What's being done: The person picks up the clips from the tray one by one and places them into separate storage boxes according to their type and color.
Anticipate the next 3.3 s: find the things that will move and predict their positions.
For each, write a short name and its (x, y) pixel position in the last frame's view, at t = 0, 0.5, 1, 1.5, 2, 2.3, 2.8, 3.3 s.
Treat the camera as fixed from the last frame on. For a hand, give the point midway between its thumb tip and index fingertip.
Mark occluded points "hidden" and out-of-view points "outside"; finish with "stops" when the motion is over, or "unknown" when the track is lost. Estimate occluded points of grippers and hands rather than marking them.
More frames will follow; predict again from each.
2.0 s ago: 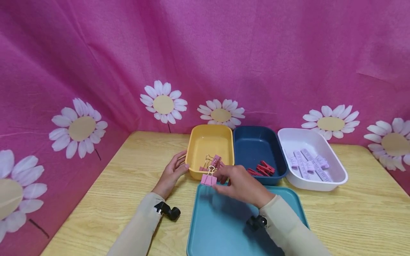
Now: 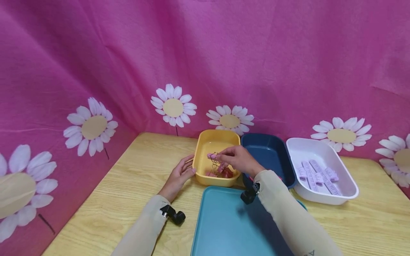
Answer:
right hand: (219, 157) (219, 156) (221, 153) (223, 152) (224, 151) (224, 150) (229, 149) (239, 153)

